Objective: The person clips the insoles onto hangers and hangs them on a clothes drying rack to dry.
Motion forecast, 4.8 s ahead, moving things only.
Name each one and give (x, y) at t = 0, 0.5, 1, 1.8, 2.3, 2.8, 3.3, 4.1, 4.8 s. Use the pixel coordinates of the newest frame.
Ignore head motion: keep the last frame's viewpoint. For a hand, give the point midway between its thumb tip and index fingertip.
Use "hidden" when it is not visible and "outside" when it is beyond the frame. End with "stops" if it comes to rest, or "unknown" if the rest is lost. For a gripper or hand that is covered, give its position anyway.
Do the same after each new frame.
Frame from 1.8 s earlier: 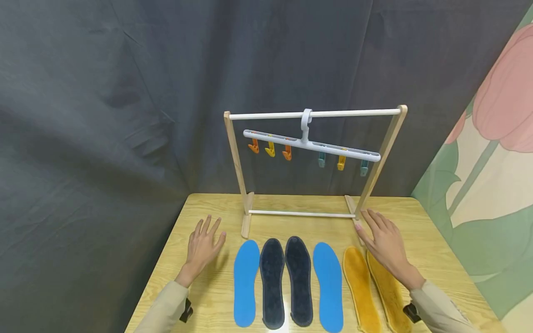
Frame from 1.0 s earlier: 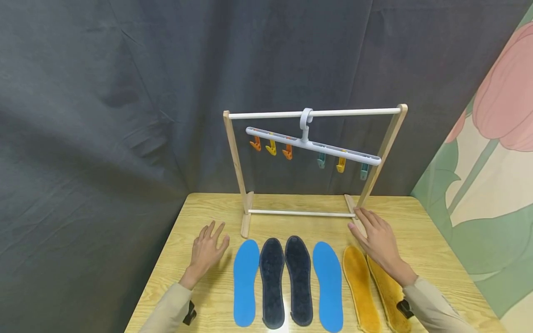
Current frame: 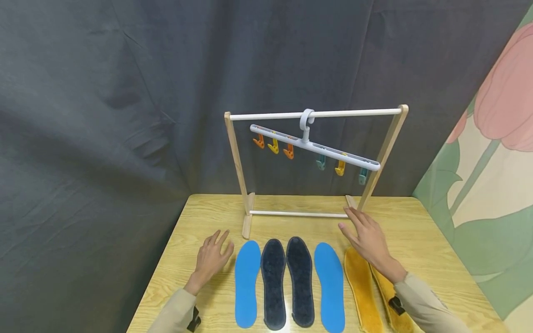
left hand: (236, 238) (238, 241) (238, 246) (242, 249) (243, 250) (243, 253) (244, 257) stops
right hand: (348, 218) (345, 218) (342, 219) (337, 221) (333, 221) (328, 219) (323, 217) (318, 213) (313, 205)

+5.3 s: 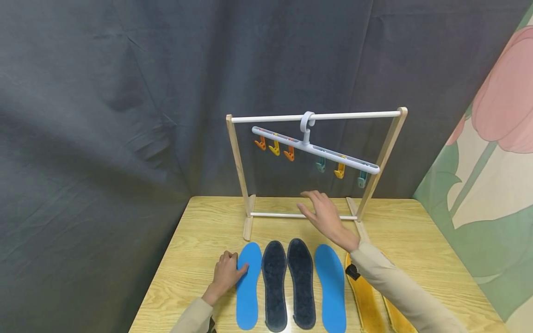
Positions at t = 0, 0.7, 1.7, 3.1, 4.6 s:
right hand: (305, 199) (297, 193) (283, 174) (276, 159) (272, 163)

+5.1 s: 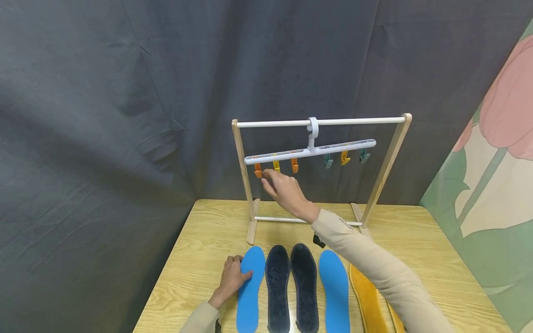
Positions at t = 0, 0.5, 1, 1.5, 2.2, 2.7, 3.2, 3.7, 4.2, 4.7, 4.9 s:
blue insole: (250, 289) (250, 289) (250, 289) (250, 289) (248, 286) (248, 282) (247, 277) (247, 272) (248, 265) (250, 255) (251, 250)
left hand: (253, 265) (254, 264) (253, 265) (253, 265) (249, 256) (249, 253) (250, 248) (250, 244) (250, 238) (250, 230) (250, 226)

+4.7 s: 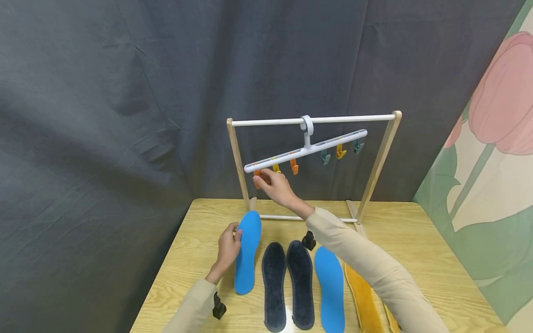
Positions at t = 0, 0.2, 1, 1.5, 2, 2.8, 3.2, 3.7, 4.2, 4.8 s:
blue insole: (247, 252) (247, 247) (252, 236) (254, 232) (257, 231) (257, 229) (257, 227) stops
left hand: (247, 227) (246, 224) (249, 215) (251, 211) (253, 210) stops

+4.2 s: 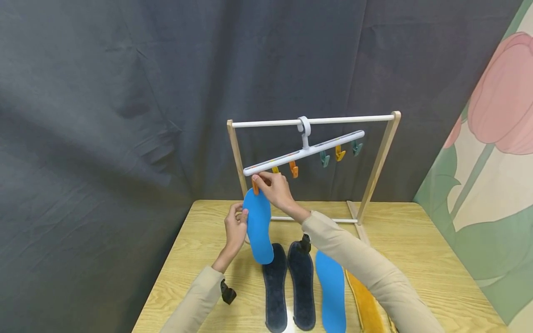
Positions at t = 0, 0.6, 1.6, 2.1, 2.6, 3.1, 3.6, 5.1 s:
blue insole: (258, 227) (258, 225) (260, 219) (262, 216) (264, 213) (265, 211) (266, 211) (263, 209)
left hand: (252, 207) (252, 207) (248, 214) (249, 218) (254, 222) (257, 224) (259, 228) (267, 254)
right hand: (259, 178) (259, 178) (260, 179) (262, 180) (263, 180) (266, 180) (268, 181) (285, 182)

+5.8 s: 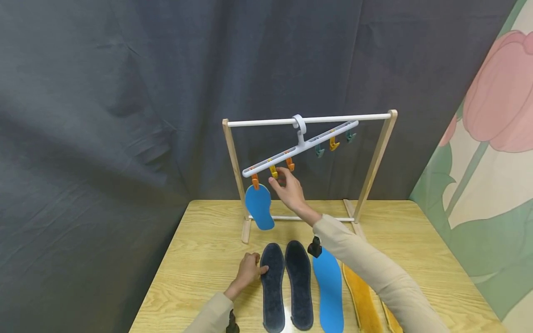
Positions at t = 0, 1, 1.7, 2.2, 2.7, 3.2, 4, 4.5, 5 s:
left hand: (270, 266) (271, 263) (271, 264) (272, 265) (273, 264) (273, 264) (271, 260) (269, 252) (271, 250)

